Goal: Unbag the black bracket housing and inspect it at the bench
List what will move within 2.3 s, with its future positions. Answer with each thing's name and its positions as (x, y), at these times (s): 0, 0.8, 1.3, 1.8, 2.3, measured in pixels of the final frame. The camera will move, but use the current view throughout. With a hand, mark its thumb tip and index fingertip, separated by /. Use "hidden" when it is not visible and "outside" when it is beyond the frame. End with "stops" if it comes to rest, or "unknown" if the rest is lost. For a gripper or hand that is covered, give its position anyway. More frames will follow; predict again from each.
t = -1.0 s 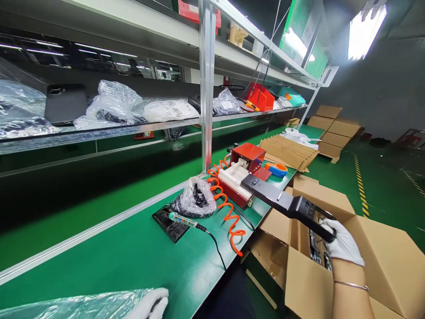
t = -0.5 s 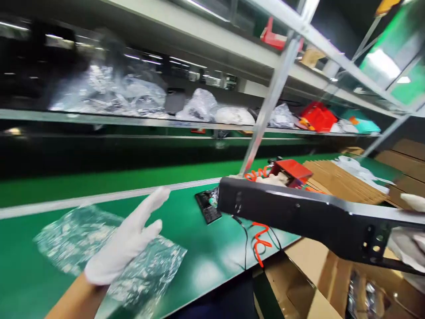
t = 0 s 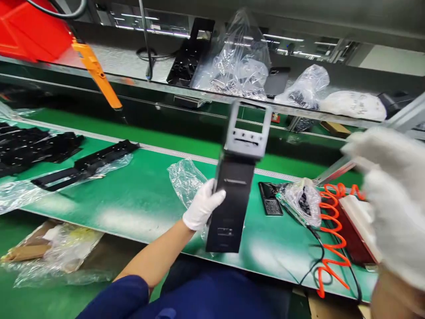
black bracket housing: (238, 175) (209, 159) (207, 157) (212, 161) (225, 168)
left hand: (230, 194)/(226, 187) (222, 184)/(211, 181) (221, 184)/(210, 181) (220, 182)/(212, 179) (217, 175)/(223, 176)

